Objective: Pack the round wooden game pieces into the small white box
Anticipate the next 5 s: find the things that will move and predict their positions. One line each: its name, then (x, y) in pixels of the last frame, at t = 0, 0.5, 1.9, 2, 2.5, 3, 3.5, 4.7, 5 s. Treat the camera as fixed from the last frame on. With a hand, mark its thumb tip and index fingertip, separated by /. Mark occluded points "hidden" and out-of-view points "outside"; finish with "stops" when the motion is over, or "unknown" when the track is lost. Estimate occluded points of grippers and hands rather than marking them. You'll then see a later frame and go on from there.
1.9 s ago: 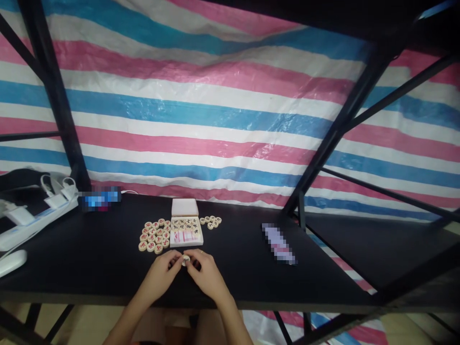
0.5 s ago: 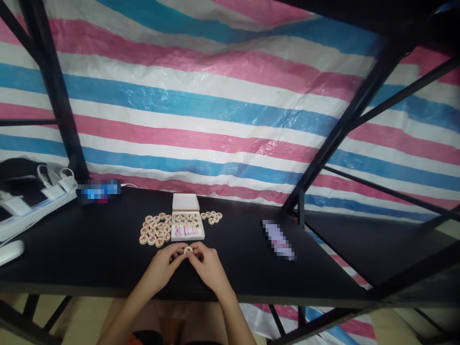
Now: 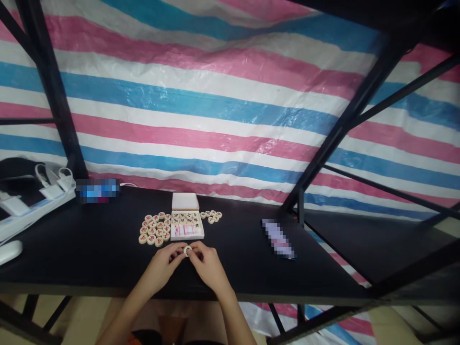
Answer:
round wooden game piece with black character: (188, 250) (188, 250) (187, 247) (189, 241) (189, 224) (190, 226) stops
round wooden game piece with black character: (211, 219) (211, 219) (211, 219) (211, 219) (211, 220) (211, 221) (211, 221) (196, 247) (188, 252)
right hand: (189, 250)/(185, 251) (189, 251)/(185, 250) (192, 249)/(188, 247) (195, 245)/(191, 244) (193, 223)/(191, 223) (192, 223)/(192, 227) (214, 225)/(205, 219) (195, 250)/(192, 245) (187, 255)/(188, 252)

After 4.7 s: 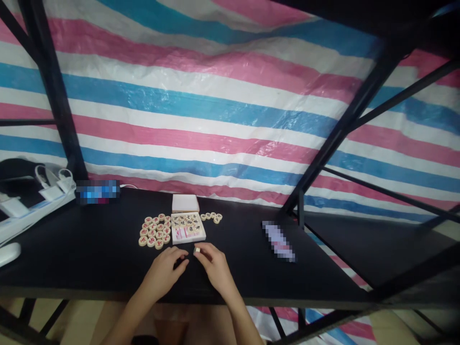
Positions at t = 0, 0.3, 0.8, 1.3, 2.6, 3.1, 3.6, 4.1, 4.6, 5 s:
round wooden game piece with black character: (197, 250) (189, 255) stops
left hand: (186, 260)/(190, 258) (186, 260)/(189, 258) (185, 258)/(190, 254) (184, 255)/(188, 247) (188, 266)/(191, 259) (188, 264)/(191, 256) (190, 261)/(192, 253) (189, 255)/(190, 260) (187, 259)/(185, 257) (188, 260)/(189, 256)
right hand: (196, 253)/(193, 247) (188, 258)/(189, 255) (187, 262)/(189, 256) (191, 261)/(186, 250) (191, 258)/(188, 258) (189, 261)/(186, 257) (192, 261)/(187, 253) (193, 262)/(192, 260) (192, 262)/(189, 252) (191, 261)/(189, 257)

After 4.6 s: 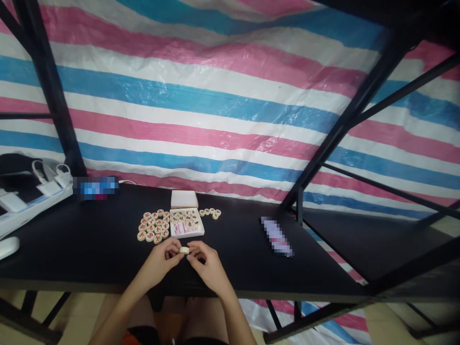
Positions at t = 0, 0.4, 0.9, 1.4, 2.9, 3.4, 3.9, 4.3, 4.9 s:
round wooden game piece with black character: (185, 250) (186, 251) (188, 233) (184, 224) stops
round wooden game piece with black character: (215, 217) (215, 217) (215, 217) (215, 217) (187, 248) (182, 252) (182, 246) stops
left hand: (184, 253)/(182, 252) (185, 255)/(186, 251) (178, 248)/(185, 238) (177, 248)/(183, 240) (185, 253)/(189, 247) (181, 245)/(185, 244) (179, 245)/(185, 241) (182, 246)/(186, 244) (184, 252)/(187, 244)
right hand: (189, 256)/(186, 246) (188, 255)/(186, 252) (189, 235)/(186, 233) (185, 225)/(183, 228) (189, 242)/(183, 238) (185, 246)/(182, 251) (185, 246)/(181, 249) stops

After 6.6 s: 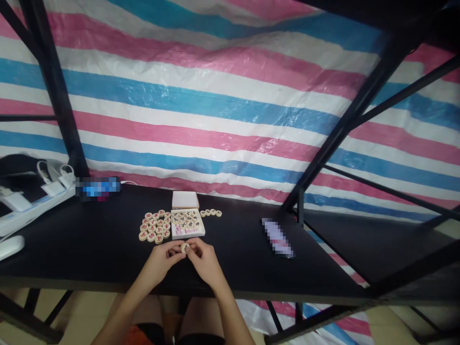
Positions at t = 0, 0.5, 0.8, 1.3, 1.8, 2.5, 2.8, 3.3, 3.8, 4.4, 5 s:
round wooden game piece with black character: (185, 247) (185, 246) (185, 247) (186, 242) (176, 223) (177, 227) (177, 227) hidden hidden hidden hidden
round wooden game piece with black character: (218, 213) (218, 213) (218, 213) (218, 213) (218, 213) (221, 217) (222, 219) (222, 220) (222, 220) (223, 229) (187, 249)
left hand: (185, 254)/(188, 244) (185, 252)/(188, 243) (183, 246)/(186, 244) (177, 247)/(181, 242) (176, 248)/(182, 241) (177, 248)/(182, 243) (177, 248)/(182, 243) (179, 250)/(185, 243) (179, 251)/(185, 245) (180, 251)/(186, 248) (183, 250)/(187, 252)
right hand: (186, 248)/(183, 247) (187, 249)/(184, 245) (186, 251)/(186, 250) (190, 246)/(185, 243) (178, 225)/(177, 228) (211, 215)/(206, 208) (221, 222)/(218, 216) (193, 228)/(188, 227) (186, 227)/(184, 228) (222, 232)/(218, 226) (185, 254)/(184, 245)

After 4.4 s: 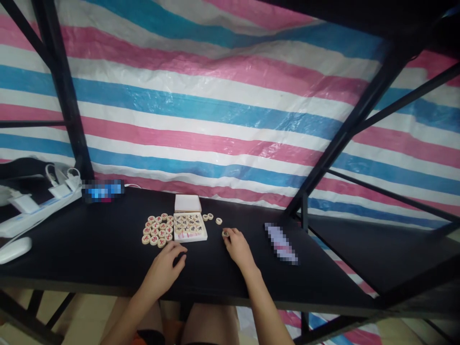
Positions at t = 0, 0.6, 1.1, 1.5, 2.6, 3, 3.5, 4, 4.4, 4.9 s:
round wooden game piece with black character: (226, 233) (190, 253) (189, 252) (190, 249) (187, 251) (188, 252) (187, 252) (189, 252) (188, 254) (196, 239)
right hand: (224, 236)/(221, 230) (188, 258)/(187, 249) (192, 253)/(186, 247) (192, 252)/(188, 249) (191, 258)/(188, 247) (191, 257)/(188, 254) (192, 258)/(190, 257) (194, 256)/(189, 254) (191, 260)/(187, 256) (199, 243)/(195, 240)

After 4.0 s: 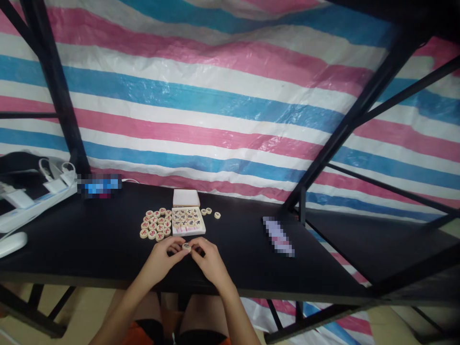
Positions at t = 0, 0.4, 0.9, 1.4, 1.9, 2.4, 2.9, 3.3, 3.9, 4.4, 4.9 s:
round wooden game piece with black character: (187, 246) (186, 248) (194, 233) (195, 228) (195, 226) (199, 226) stops
round wooden game piece with black character: (217, 215) (217, 215) (217, 215) (217, 215) (217, 215) (219, 218) (187, 247) (184, 246) stops
left hand: (187, 250)/(188, 245) (185, 252)/(187, 244) (181, 248)/(186, 238) (183, 251)/(187, 236) (182, 250)/(187, 239) (181, 250)/(187, 240) (185, 247)/(189, 248) (183, 243)/(186, 244) (184, 247)/(188, 239) (184, 247)/(187, 240) (183, 242)/(182, 239)
right hand: (193, 250)/(187, 249) (189, 254)/(185, 250) (198, 237)/(194, 235) (195, 233)/(193, 230) (195, 228)/(195, 226) (219, 222)/(217, 219) (182, 251)/(180, 243) (185, 248)/(181, 246) (188, 241)/(186, 249) (188, 242)/(185, 247) (188, 247)/(185, 245)

